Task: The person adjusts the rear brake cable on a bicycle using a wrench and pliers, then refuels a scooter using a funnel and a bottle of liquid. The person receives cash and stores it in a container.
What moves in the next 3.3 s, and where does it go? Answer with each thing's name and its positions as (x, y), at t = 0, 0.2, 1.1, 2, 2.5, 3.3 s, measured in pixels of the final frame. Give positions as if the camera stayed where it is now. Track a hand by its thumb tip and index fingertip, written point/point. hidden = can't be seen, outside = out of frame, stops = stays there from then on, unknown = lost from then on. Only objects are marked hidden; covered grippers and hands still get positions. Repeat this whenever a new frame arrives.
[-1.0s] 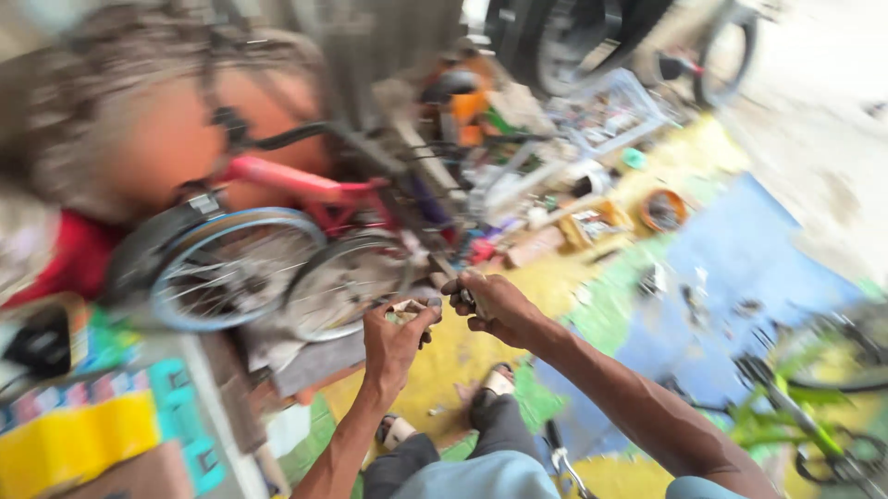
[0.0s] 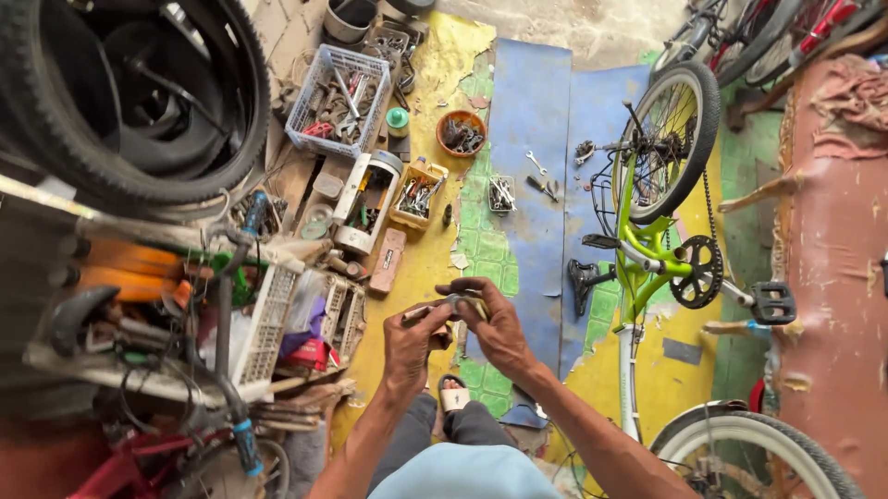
folded wad of banknotes: (415, 316) (416, 285) (538, 140) outside outside outside
greenish banknote with coin: (472, 304) (474, 273) (572, 165) outside outside outside
left hand: (444, 308)/(448, 304) (449, 279)/(452, 274) (561, 136)/(560, 126) (551, 5)/outside outside outside
right hand: (457, 303)/(452, 287) (462, 275)/(458, 260) (577, 150)/(566, 157) outside/(566, 5) outside outside

